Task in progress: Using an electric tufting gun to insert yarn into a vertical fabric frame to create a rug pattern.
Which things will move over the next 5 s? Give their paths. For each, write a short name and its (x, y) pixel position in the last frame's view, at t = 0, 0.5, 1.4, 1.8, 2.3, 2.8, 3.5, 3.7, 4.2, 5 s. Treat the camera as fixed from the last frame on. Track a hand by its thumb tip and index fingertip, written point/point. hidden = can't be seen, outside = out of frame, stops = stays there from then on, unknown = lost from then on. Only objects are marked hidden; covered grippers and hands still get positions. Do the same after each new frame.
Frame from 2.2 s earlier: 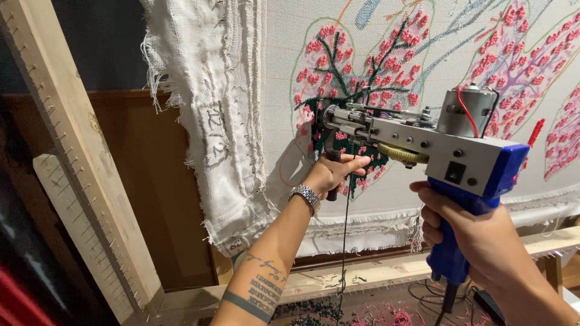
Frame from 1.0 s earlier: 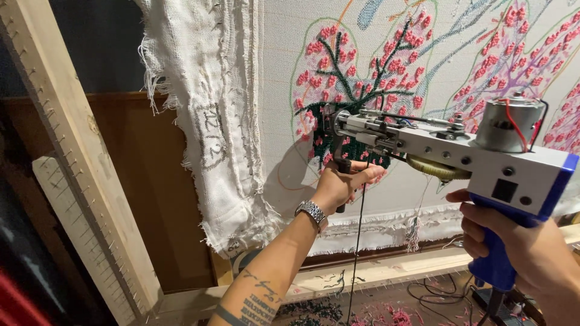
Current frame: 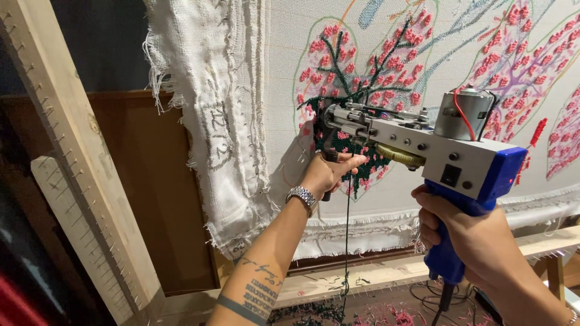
blue and silver electric tufting gun: (433, 154) (438, 155) (437, 158) (428, 163) (432, 162) (451, 157) (508, 162) (524, 166) (549, 171) (536, 173)
left hand: (362, 159)/(363, 160) (364, 162)/(360, 163) (363, 163)/(361, 162) (359, 162)/(358, 162) (357, 161)/(355, 161) (369, 162)/(369, 157) (399, 173)/(402, 177) (407, 178)/(409, 183) (426, 180)/(423, 185) (402, 197)/(403, 202)
right hand: (419, 199)/(419, 197) (430, 201)/(419, 200) (429, 204)/(416, 199) (416, 206)/(412, 201) (421, 207)/(415, 205) (446, 205)/(430, 195) (512, 217)/(486, 204) (523, 224)/(498, 211) (554, 237)/(518, 218) (540, 239)/(504, 221)

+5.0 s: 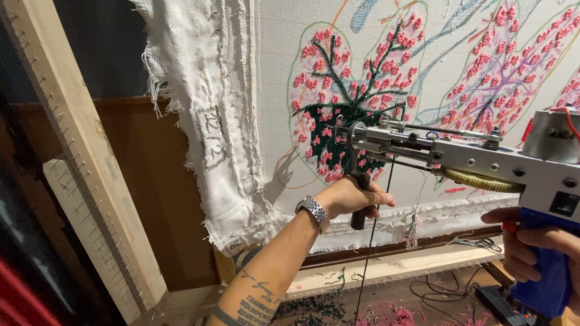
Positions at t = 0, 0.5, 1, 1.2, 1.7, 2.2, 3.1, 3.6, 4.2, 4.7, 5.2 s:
blue and silver electric tufting gun: (517, 172) (500, 166) (478, 155) (475, 153) (436, 152) (424, 163) (440, 158) (502, 160) (544, 175) (544, 179) (517, 159)
left hand: (390, 196)/(392, 201) (388, 171)/(395, 179) (381, 163)/(385, 174) (381, 162)/(383, 173) (367, 158)/(367, 167) (359, 160)/(359, 166) (363, 154)/(367, 153) (387, 166)/(396, 169) (420, 183)/(423, 187) (411, 212)/(404, 209) (402, 167)/(411, 174)
right hand: (524, 235)/(491, 219) (509, 225)/(478, 209) (480, 209)/(457, 198) (474, 207)/(456, 195) (429, 206)/(418, 195) (413, 211)/(403, 207) (434, 206)/(417, 194) (504, 221)/(478, 202) (548, 242)/(510, 214) (555, 252)/(516, 225) outside/(550, 198)

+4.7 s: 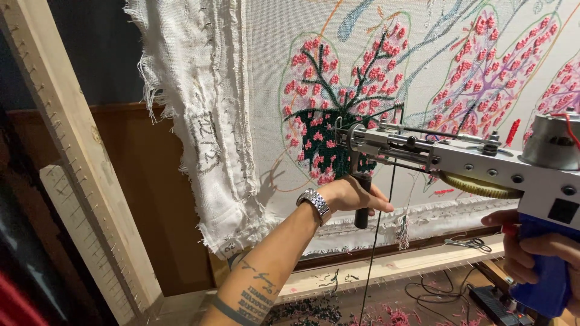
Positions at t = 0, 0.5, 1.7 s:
blue and silver electric tufting gun: (515, 177) (488, 159) (418, 154)
left hand: (395, 210)/(390, 208) (386, 167)/(395, 175) (353, 153)/(357, 162)
right hand: (528, 245)/(494, 222) (556, 211)/(520, 194) (409, 205)/(398, 197)

